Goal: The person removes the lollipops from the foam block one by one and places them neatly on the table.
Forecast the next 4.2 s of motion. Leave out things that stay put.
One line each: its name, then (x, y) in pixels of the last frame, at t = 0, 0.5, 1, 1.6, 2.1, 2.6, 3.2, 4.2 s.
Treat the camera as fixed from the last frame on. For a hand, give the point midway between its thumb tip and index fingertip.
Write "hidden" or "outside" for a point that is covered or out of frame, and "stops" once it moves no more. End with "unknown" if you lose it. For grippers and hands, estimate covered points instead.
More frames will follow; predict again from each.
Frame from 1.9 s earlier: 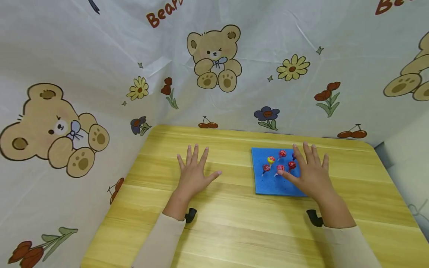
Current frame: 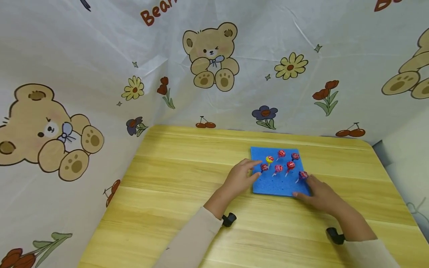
dark purple lollipop: (264, 168) (264, 168) (263, 168) (261, 168) (262, 169) (261, 168) (260, 162) (248, 166)
left hand: (265, 168) (269, 169) (269, 170) (268, 168) (268, 169) (268, 169) (267, 163) (254, 163)

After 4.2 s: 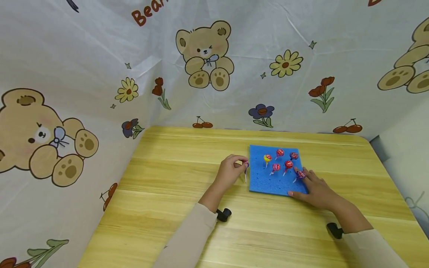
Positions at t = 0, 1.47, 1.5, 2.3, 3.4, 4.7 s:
left hand: (252, 163) (251, 169) (251, 169) (243, 159) (269, 168) (281, 168)

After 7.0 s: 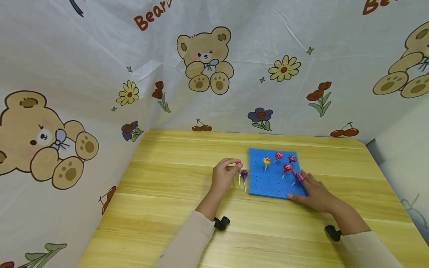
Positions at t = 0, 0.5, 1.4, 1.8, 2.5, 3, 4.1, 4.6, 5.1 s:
left hand: (244, 164) (241, 170) (242, 173) (242, 173) (238, 165) (243, 163) (269, 161) (274, 163) (274, 164)

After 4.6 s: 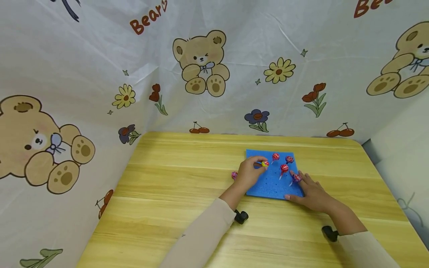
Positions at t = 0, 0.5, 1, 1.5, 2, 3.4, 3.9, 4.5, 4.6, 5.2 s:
yellow lollipop: (265, 164) (266, 165) (265, 162) (264, 160) (258, 161) (225, 168) (226, 174) stops
left hand: (271, 164) (271, 165) (271, 162) (270, 161) (265, 160) (231, 167) (231, 174) stops

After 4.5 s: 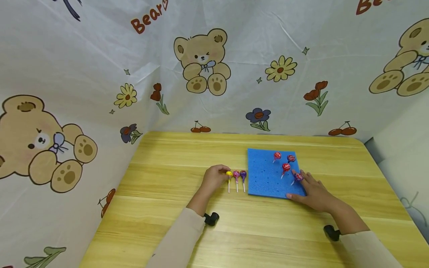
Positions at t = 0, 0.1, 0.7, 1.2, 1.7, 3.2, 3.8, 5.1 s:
left hand: (234, 175) (234, 175) (233, 174) (232, 168) (236, 166) (283, 175) (301, 177) (304, 179)

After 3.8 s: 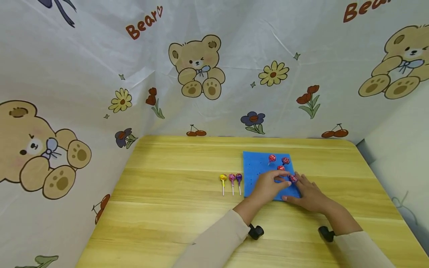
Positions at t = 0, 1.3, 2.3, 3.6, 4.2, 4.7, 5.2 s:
purple and pink lollipop: (293, 179) (293, 179) (287, 179) (236, 171) (220, 169) (216, 177) (219, 180)
left hand: (295, 178) (299, 180) (293, 181) (240, 171) (223, 169) (217, 173) (219, 176)

